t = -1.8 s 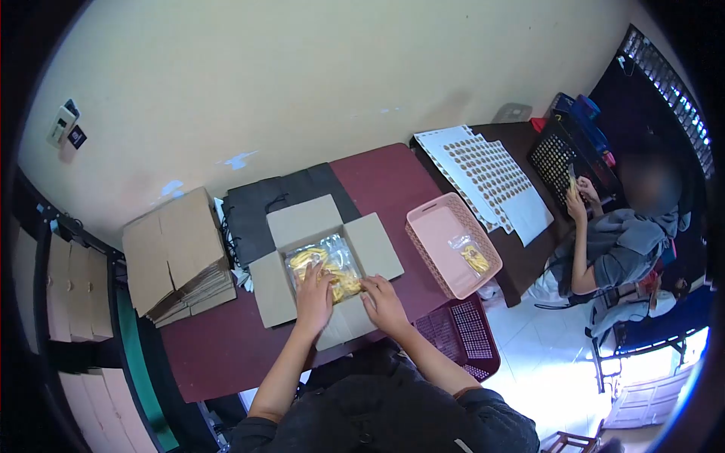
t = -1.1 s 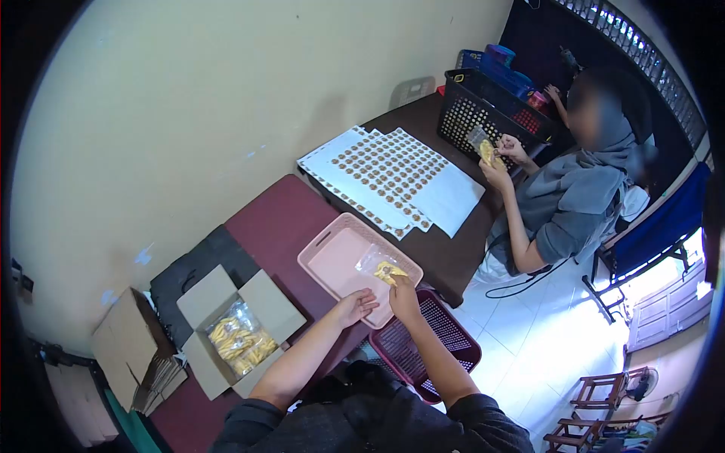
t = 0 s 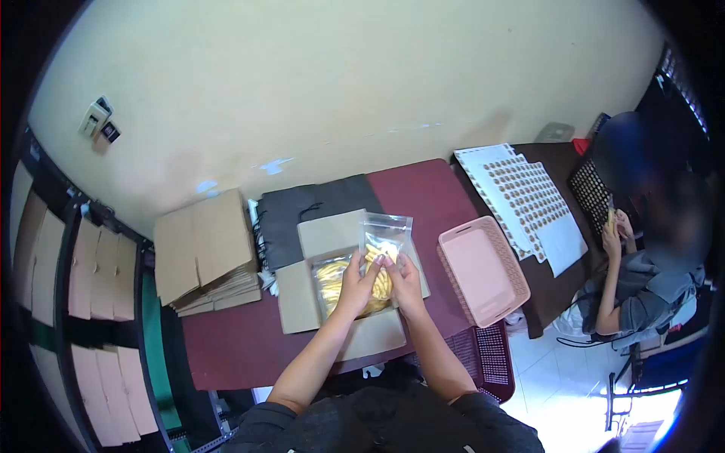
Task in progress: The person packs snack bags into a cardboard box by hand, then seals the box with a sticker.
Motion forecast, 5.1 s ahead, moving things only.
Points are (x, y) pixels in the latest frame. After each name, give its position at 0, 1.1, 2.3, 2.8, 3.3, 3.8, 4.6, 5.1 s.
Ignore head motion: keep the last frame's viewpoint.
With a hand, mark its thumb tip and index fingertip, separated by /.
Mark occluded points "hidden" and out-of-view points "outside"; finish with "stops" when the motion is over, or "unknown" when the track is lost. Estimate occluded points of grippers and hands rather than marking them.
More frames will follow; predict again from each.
clear bag of yellow snacks: (383, 255) (345, 259) (384, 255) (383, 283) (384, 267) (432, 254) (427, 270) (348, 274)
left hand: (380, 261)/(373, 252) (349, 277)/(341, 248) (373, 280)/(360, 249) (376, 265)/(372, 259) (387, 283)/(375, 253) (409, 268)/(401, 249) (395, 283)/(379, 245) (354, 299)/(344, 286)
right hand: (387, 260)/(383, 253) (357, 257)/(349, 257) (378, 261)/(367, 262) (388, 257)/(381, 259) (391, 258)/(382, 250) (412, 245)/(412, 232) (437, 236)/(428, 245) (385, 255)/(378, 253)

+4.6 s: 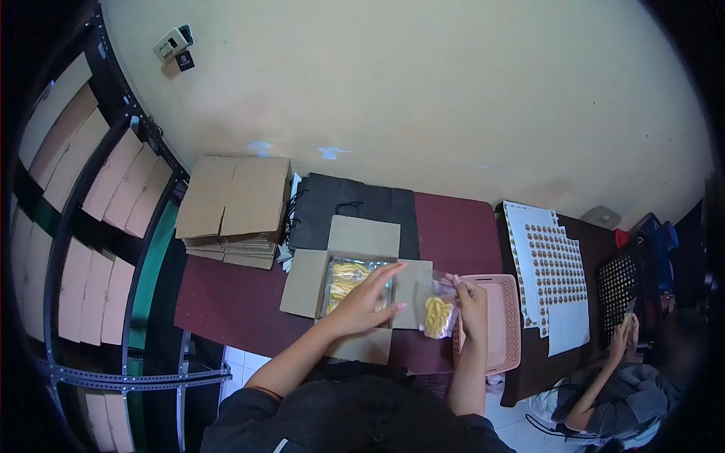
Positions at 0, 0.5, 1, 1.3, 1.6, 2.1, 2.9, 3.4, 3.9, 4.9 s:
brown cardboard box: (358, 289) (358, 289) (358, 289) (359, 289) (363, 291) (363, 288) (346, 315) (358, 319) stops
clear bag of yellow snacks: (438, 308) (365, 281) (357, 281) (363, 284) (363, 284) (363, 284) hidden hidden hidden hidden
left hand: (403, 308)/(403, 266) (358, 306)/(354, 290) (295, 291)/(282, 279) (289, 299)/(279, 282) (320, 331)/(328, 308) (330, 327)/(331, 313) (316, 303)/(322, 277) (370, 323)/(371, 288) (369, 305)/(381, 284) (366, 294)/(373, 283)
right hand: (458, 278)/(447, 282) (403, 276)/(397, 272) (373, 313)/(372, 289) (362, 319)/(361, 300) (378, 304)/(374, 298) (446, 298)/(441, 292) (348, 341)/(346, 337) (428, 295)/(421, 295) (416, 281)/(410, 269) (397, 317)/(380, 296)

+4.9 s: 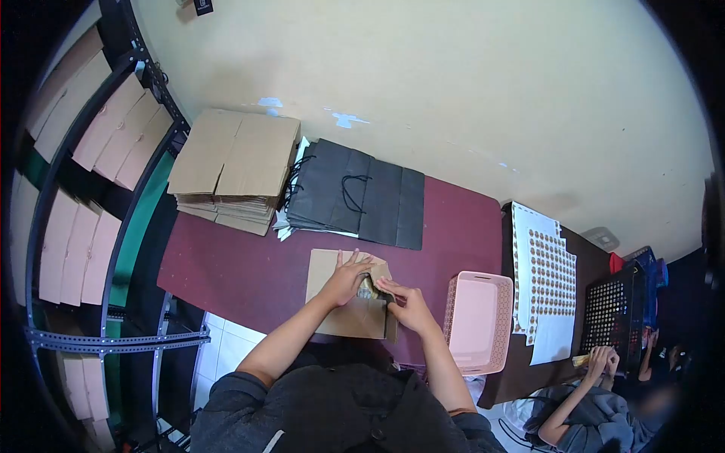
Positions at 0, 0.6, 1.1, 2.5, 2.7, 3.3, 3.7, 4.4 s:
brown cardboard box: (350, 296) (349, 293) (347, 295) (353, 299) (369, 311) (385, 304) stops
left hand: (364, 276)/(373, 266) (364, 272)/(374, 262) (370, 297)/(379, 273) (334, 283)/(316, 255) (353, 309)/(342, 281) (402, 333)/(418, 315) (521, 350)/(533, 345) (528, 309)/(535, 305)
right hand: (395, 306)/(381, 281) (380, 301)/(370, 288) (353, 312)/(359, 302) (380, 316)/(395, 305) (394, 333)/(419, 321) (403, 350)/(421, 336) (522, 349)/(528, 342) (539, 313)/(537, 313)

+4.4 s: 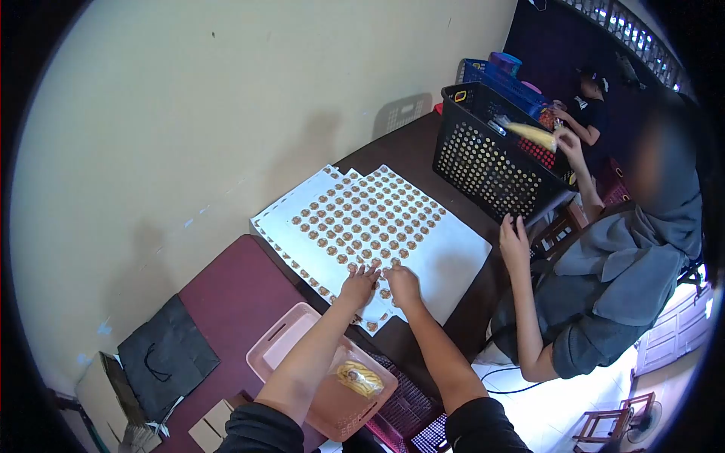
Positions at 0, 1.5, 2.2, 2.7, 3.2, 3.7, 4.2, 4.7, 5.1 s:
small round sticker: (386, 264) (385, 271) (409, 271) (338, 320) (248, 420) (235, 438) (237, 437) (232, 442) (227, 446)
left hand: (372, 286)/(378, 271) (371, 287)/(378, 273) (373, 286)/(380, 271) (328, 325)/(340, 316) (218, 437)/(217, 420) unknown
right hand: (389, 275)/(389, 275) (386, 278)/(386, 276) (402, 268)/(405, 267) (342, 323)/(339, 315) (256, 423)/(256, 421) (238, 438)/(243, 434) (239, 435)/(243, 433) (236, 438)/(242, 437) (232, 443)/(236, 427)

